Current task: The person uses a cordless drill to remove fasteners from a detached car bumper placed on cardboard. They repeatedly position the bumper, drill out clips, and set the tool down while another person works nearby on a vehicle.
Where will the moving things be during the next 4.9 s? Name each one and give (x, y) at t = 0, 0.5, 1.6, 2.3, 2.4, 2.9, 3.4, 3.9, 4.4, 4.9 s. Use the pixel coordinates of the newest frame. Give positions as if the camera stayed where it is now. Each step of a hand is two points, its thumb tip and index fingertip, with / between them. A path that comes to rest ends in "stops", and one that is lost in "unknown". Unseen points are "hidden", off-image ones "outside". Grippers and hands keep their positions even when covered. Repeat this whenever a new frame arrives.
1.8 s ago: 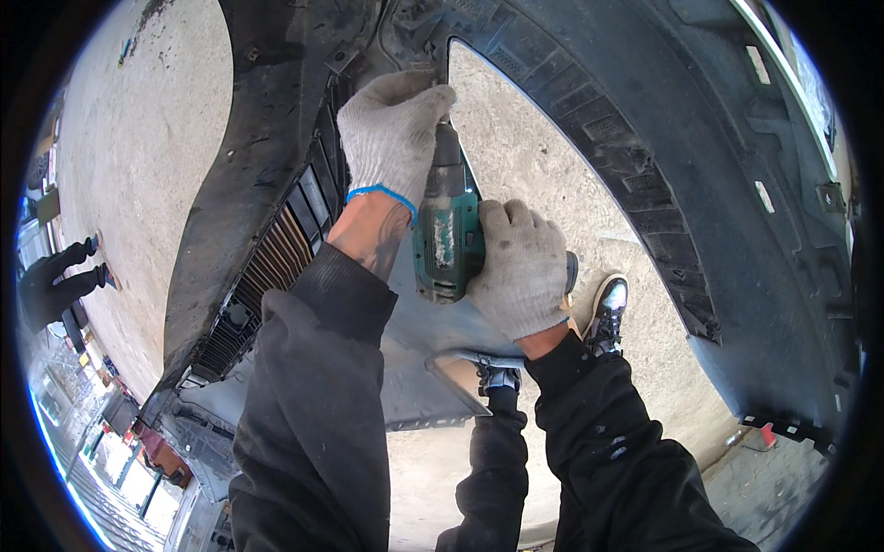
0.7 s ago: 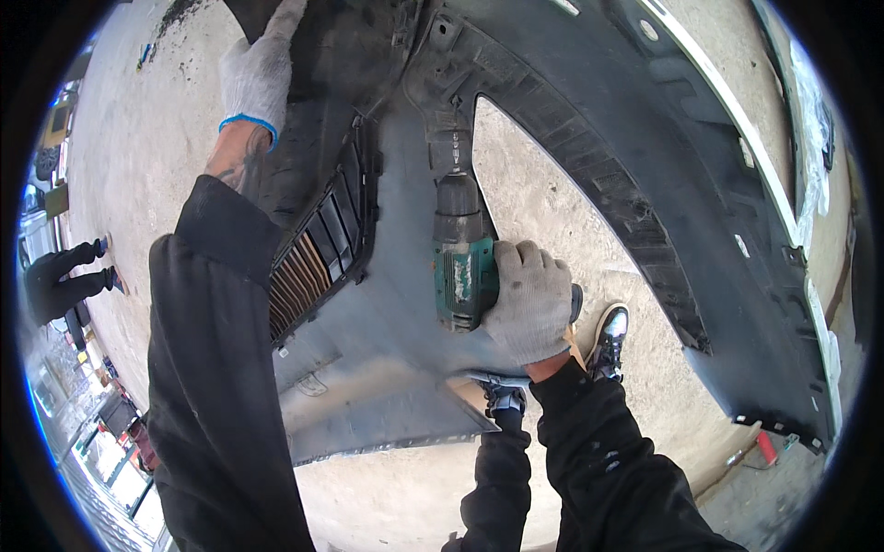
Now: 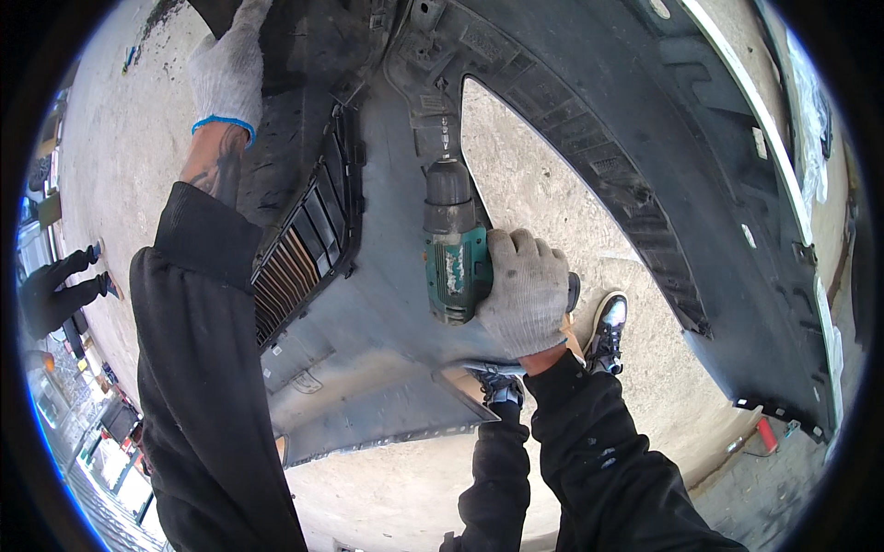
green cordless drill: (454, 257) (458, 256) (579, 421) hidden hidden hidden hidden (592, 440) stops
white car bumper with dark interior: (391, 241) (392, 243) (354, 287) (338, 403) (326, 409) (328, 404) (341, 322) (402, 270) (385, 250) (388, 247)
left hand: outside/(240, 42) outside/(236, 47) (430, 161)/(388, 135) (368, 225)/(322, 204) (363, 226)/(317, 204) (374, 218)/(327, 198) (427, 175)/(372, 159) (442, 143)/(393, 90) (465, 138)/(395, 81) (445, 125)/(407, 97)
right hand: (495, 282)/(496, 239) (497, 282)/(496, 246) (569, 446)/(581, 407) (568, 253)/(575, 253) (567, 254)/(573, 255) (564, 268)/(571, 265) (575, 471)/(582, 442) (588, 478)/(598, 453) stops

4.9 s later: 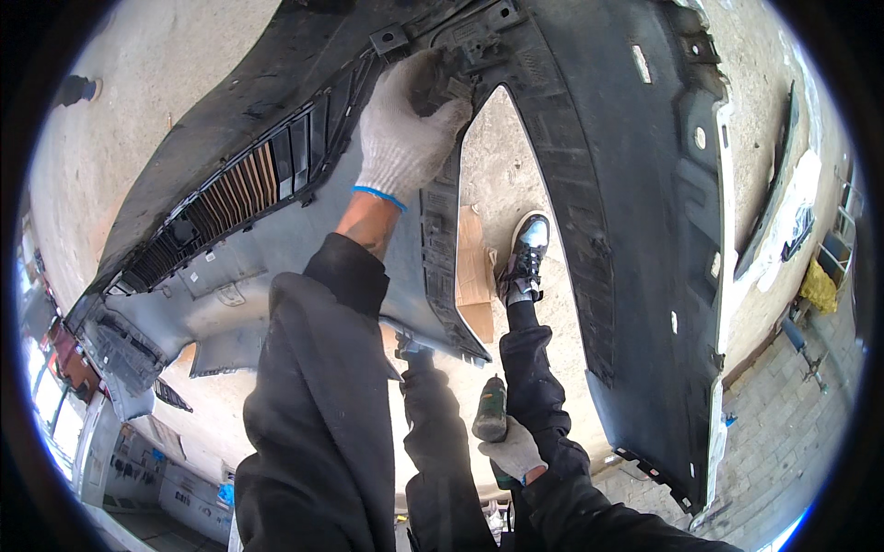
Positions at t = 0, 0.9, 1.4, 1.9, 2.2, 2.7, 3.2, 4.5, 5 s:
green cordless drill: (490, 413) (492, 410) (493, 407) (493, 406) (490, 406) (497, 402) (459, 335) (442, 269) (447, 264)
white car bumper with dark interior: (352, 193) (362, 173) (354, 180) (349, 170) (355, 173) (355, 184) (366, 176) (377, 161) (371, 157)
left hand: (461, 104)/(435, 58) (465, 118)/(451, 115) (466, 135)/(420, 84) (470, 136)/(426, 91) (476, 131)/(429, 90) (471, 130)/(419, 94) (463, 143)/(438, 86) (469, 129)/(465, 85) (467, 125)/(465, 85)
right hand: (480, 444)/(492, 426) (479, 440)/(490, 423) (478, 438)/(489, 421) (479, 437)/(491, 420) (478, 438)/(490, 421) (479, 433)/(498, 414) (469, 361)/(485, 329) (448, 318)/(479, 267) (452, 302)/(475, 269)

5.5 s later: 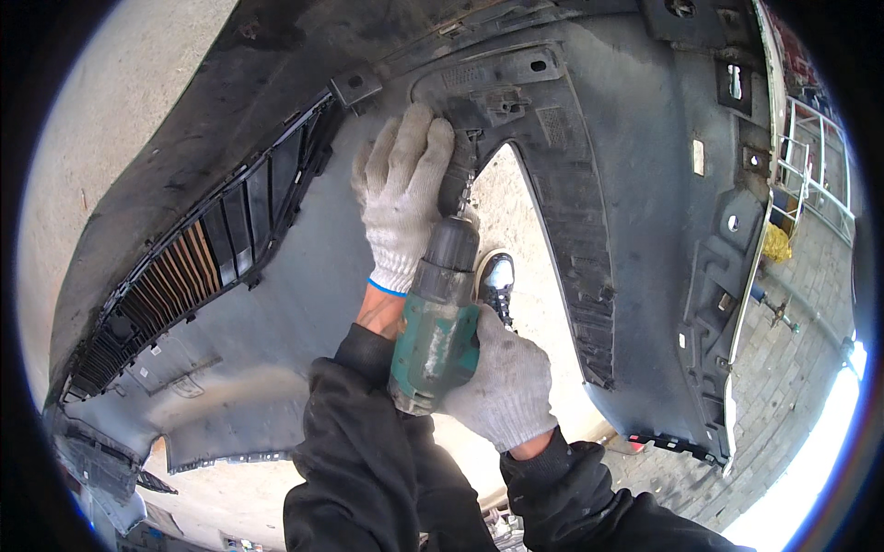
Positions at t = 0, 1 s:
right hand: (434, 382)/(471, 325) (479, 388)/(484, 337)

